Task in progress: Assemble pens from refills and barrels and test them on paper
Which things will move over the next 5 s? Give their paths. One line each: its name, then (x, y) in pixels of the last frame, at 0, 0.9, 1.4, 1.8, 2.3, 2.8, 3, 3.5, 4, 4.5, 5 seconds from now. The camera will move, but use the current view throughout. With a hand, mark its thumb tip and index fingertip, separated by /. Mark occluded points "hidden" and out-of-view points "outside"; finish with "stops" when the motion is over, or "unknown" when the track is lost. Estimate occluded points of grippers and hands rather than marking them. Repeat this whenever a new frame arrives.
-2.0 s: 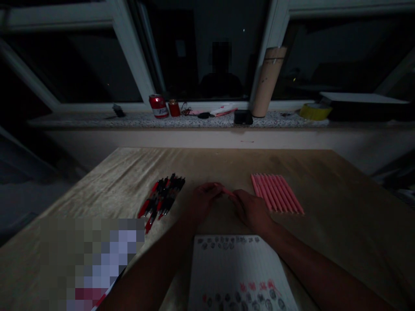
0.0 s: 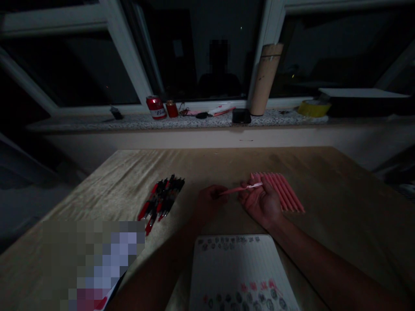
pink pen: (241, 189) (242, 190) (243, 190) (243, 191) (241, 192) (247, 192) (253, 192) (266, 228) (266, 234) stops
left hand: (229, 198)/(227, 193) (229, 198)/(227, 193) (229, 202)/(228, 193) (229, 201)/(229, 195) (230, 200)/(229, 196) (232, 203)/(231, 198) (233, 209)/(234, 203) (240, 223)/(238, 221) stops

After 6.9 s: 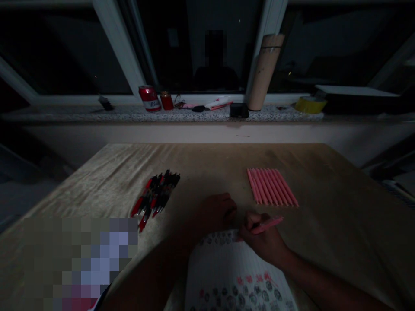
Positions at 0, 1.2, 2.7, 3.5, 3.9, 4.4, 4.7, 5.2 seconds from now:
pink pen: (262, 228) (256, 203) (234, 201) (258, 183) (253, 181) stops
left hand: (236, 214)/(233, 215) (233, 207)/(233, 205) (217, 184)/(218, 185) (217, 183)/(222, 181) (219, 187)/(222, 182) stops
right hand: (242, 228)/(255, 235) (280, 190)/(255, 201) (249, 216)/(250, 218) (262, 195)/(266, 199) (259, 192)/(264, 199) (257, 192)/(263, 199) (258, 191)/(264, 199) (260, 192)/(258, 190)

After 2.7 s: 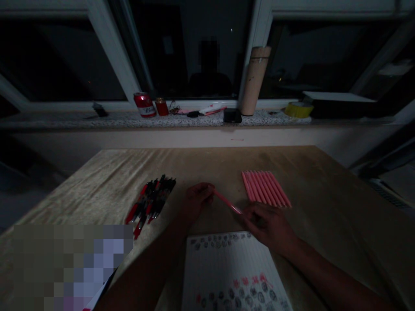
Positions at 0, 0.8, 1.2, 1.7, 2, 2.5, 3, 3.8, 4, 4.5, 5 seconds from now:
pink pen: (228, 204) (251, 186) (247, 184) (245, 187) stops
right hand: (244, 218)/(245, 220) (256, 197)/(261, 201) (253, 195)/(259, 201) (252, 194)/(258, 201) (253, 193)/(259, 201) (254, 194)/(253, 193) (251, 196)/(252, 196) (250, 195)/(252, 196) (250, 195)/(251, 193) (250, 196)/(252, 195) (249, 197)/(249, 193)

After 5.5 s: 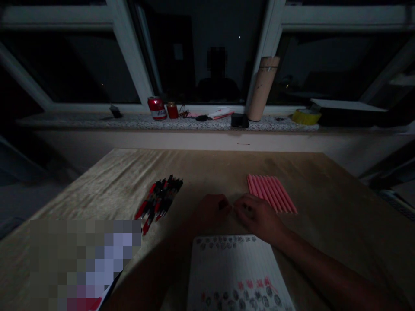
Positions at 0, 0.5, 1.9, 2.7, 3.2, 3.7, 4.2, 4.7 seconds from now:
left hand: (231, 208)/(228, 210) (210, 203)/(205, 199) (173, 204)/(176, 203) unknown
right hand: (237, 208)/(235, 210) (225, 210)/(226, 215) stops

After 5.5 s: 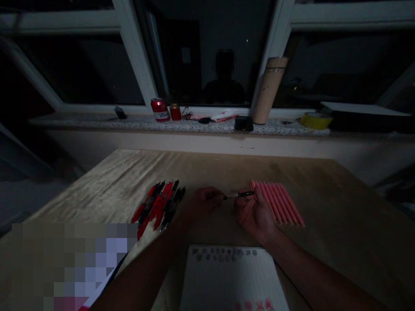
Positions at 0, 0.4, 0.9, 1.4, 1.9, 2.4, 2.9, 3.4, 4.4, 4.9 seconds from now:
black pen: (237, 195) (238, 197) (235, 197) (234, 199) (234, 199) (236, 200) (233, 206) (230, 210) (222, 206) (222, 206)
left hand: (224, 197)/(223, 198) (217, 193)/(218, 198) (211, 189)/(215, 195) (208, 187)/(213, 196) (207, 187)/(213, 198) (215, 194)/(216, 202) (224, 210)/(221, 210) (222, 214)/(220, 215) (212, 209)/(211, 210) (215, 210)/(214, 212)
right hand: (256, 185)/(242, 193) (263, 187)/(247, 194) (263, 187)/(247, 196) (265, 187)/(248, 198) (263, 187)/(250, 198) (264, 187)/(248, 199) (251, 192)/(241, 207) (241, 196)/(242, 214) (227, 213)/(225, 206) (226, 213)/(225, 209)

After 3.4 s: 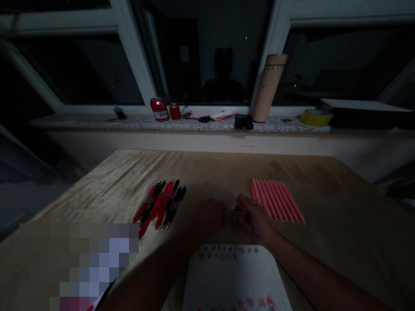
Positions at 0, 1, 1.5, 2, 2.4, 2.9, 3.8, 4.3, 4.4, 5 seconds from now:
black pen: (231, 208) (223, 204) (223, 204) (223, 205) (224, 205) (225, 205) (227, 203) (232, 199) stops
left hand: (223, 212)/(221, 213) (213, 208)/(212, 209) (216, 208)/(215, 210) (218, 208)/(218, 211) (217, 208)/(215, 211) (219, 208)/(220, 206) (215, 189)/(206, 207) (231, 201)/(236, 196) (235, 200)/(233, 197) (232, 196)/(228, 178)
right hand: (241, 194)/(243, 212) (228, 211)/(226, 204) (227, 211)/(225, 207) (227, 211)/(226, 208) (226, 212)/(226, 207) (232, 207)/(230, 207) (231, 208)/(229, 201) (231, 209)/(227, 205) (231, 208)/(229, 207) (232, 204)/(230, 201)

